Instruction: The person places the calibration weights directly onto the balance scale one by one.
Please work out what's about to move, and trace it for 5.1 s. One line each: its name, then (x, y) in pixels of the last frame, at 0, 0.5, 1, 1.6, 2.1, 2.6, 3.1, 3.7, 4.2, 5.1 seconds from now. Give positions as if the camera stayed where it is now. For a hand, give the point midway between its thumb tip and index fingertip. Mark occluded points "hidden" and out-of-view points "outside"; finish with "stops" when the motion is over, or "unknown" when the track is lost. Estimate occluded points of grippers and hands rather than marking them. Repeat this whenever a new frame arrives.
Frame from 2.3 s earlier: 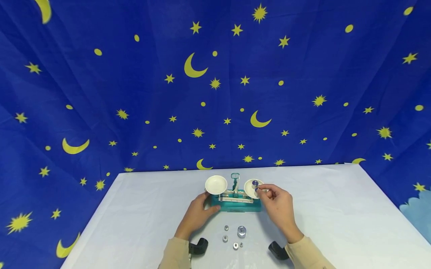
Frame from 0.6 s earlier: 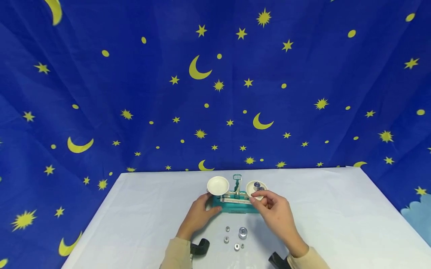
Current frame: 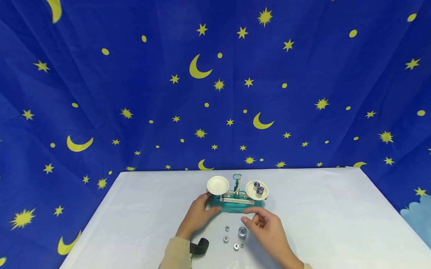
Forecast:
small steel calibration weight: (236, 247) (236, 247) (236, 247) (236, 247) (236, 246) (235, 246) (236, 247) (236, 245) (235, 243) (239, 230)
right hand: (241, 216) (237, 229) (234, 240) (232, 246) (232, 247) (233, 248) (234, 249) (234, 246) (234, 245) (238, 232)

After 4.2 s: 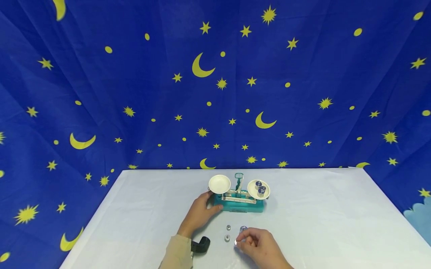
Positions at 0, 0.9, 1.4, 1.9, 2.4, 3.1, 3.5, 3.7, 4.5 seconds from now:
small steel calibration weight: (236, 242) (240, 229) (243, 219) (244, 211) (246, 205) (247, 197) (251, 193) (252, 191) (254, 189)
right hand: (236, 244) (239, 231) (242, 221) (244, 213) (245, 207) (247, 199) (250, 194) (251, 193) (253, 188)

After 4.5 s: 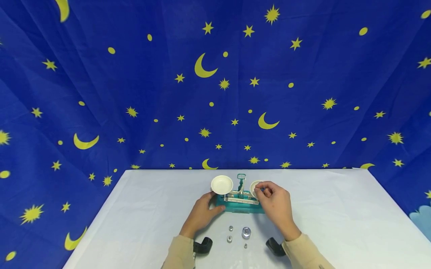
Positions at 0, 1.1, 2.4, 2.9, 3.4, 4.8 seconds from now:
right hand: (255, 189) (256, 190) (256, 196) (251, 209) (249, 217) (246, 226)

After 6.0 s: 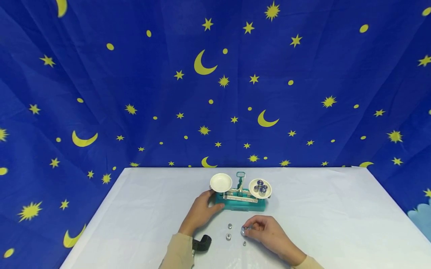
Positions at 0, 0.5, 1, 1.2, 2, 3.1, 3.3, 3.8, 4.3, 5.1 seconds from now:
large steel calibration weight: (244, 231) (245, 231) (245, 229) (245, 228) (241, 222) (230, 207) (228, 203) (225, 197) (223, 191) (218, 183)
right hand: (242, 230) (242, 230) (242, 228) (242, 227) (239, 223) (228, 207) (227, 205) (222, 197) (220, 190) (214, 181)

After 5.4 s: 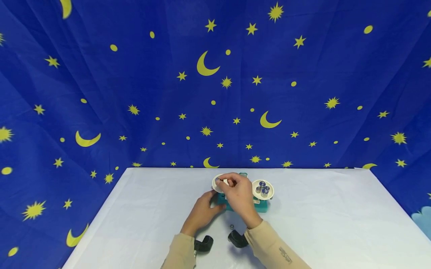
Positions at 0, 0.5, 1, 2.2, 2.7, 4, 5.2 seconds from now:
right hand: (216, 181) (215, 180) (215, 181) (216, 180) (218, 183) (237, 198) (244, 230)

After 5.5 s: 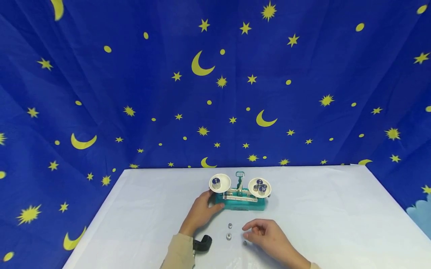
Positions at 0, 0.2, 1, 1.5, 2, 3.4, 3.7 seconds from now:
tiny steel calibration weight: (245, 243) (245, 243) hidden hidden (244, 240) (242, 235) (239, 230)
right hand: (241, 233) (240, 236) (240, 241) (240, 241) (241, 243) (239, 237) (237, 232)

